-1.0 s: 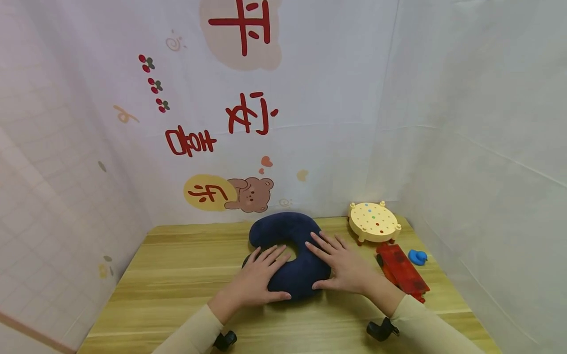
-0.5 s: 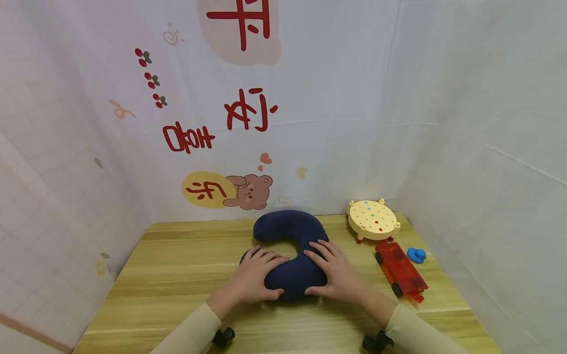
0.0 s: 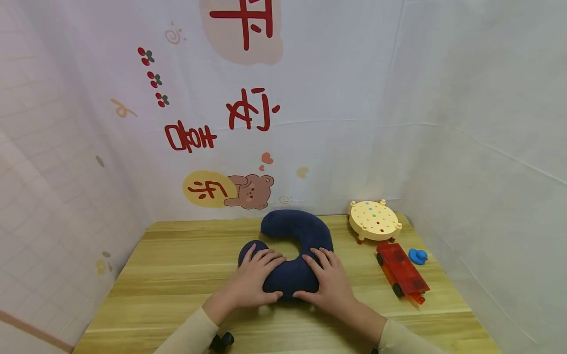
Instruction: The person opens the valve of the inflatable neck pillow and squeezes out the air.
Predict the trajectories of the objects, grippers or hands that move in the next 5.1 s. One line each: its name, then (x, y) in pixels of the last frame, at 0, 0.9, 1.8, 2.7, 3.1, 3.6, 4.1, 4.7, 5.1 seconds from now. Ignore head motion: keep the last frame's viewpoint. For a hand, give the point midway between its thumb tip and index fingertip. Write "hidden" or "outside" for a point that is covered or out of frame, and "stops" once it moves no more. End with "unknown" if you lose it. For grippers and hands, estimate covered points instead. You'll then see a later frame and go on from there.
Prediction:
navy blue inflatable neck pillow: (307, 265) (301, 269) stops
left hand: (285, 278) (290, 279) (289, 272) (286, 269) stops
right hand: (297, 278) (303, 269) (293, 273) (337, 272) (335, 275) (336, 278) (338, 282) stops

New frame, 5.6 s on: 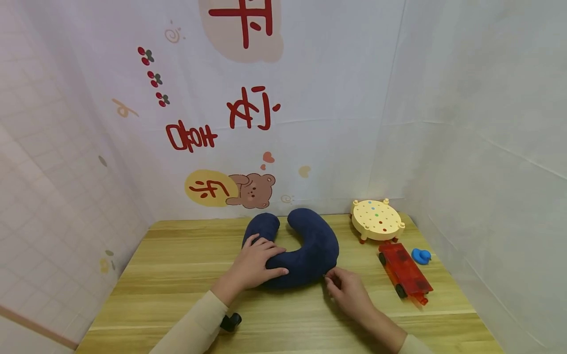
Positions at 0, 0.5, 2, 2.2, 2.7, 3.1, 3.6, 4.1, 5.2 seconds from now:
left hand: (287, 263) (288, 264) (286, 277) (287, 275) (288, 273) (288, 272) (292, 268) stops
right hand: (327, 285) (320, 286) (311, 285) (308, 286) (299, 294) (294, 297) (290, 300) (284, 304) (275, 305)

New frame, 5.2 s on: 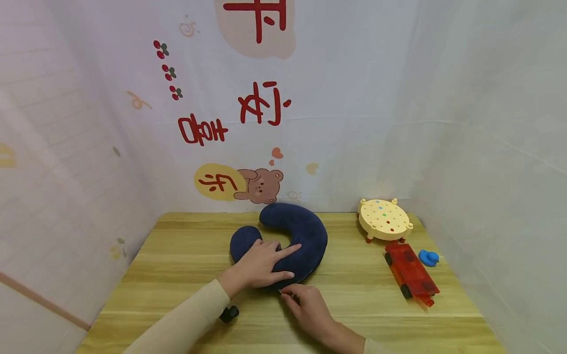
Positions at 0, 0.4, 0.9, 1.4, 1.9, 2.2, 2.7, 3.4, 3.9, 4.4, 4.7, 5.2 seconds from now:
navy blue inflatable neck pillow: (303, 258) (304, 258) (301, 264) (295, 266) stops
left hand: (297, 263) (296, 265) (291, 270) (284, 271) (290, 274) (292, 276) (291, 271) (290, 257) (290, 257) (296, 267) stops
right hand: (279, 299) (281, 301) (312, 270) (309, 271) (308, 271) (307, 269) (302, 266) (303, 260) (303, 249) (301, 252) (295, 266) (294, 267)

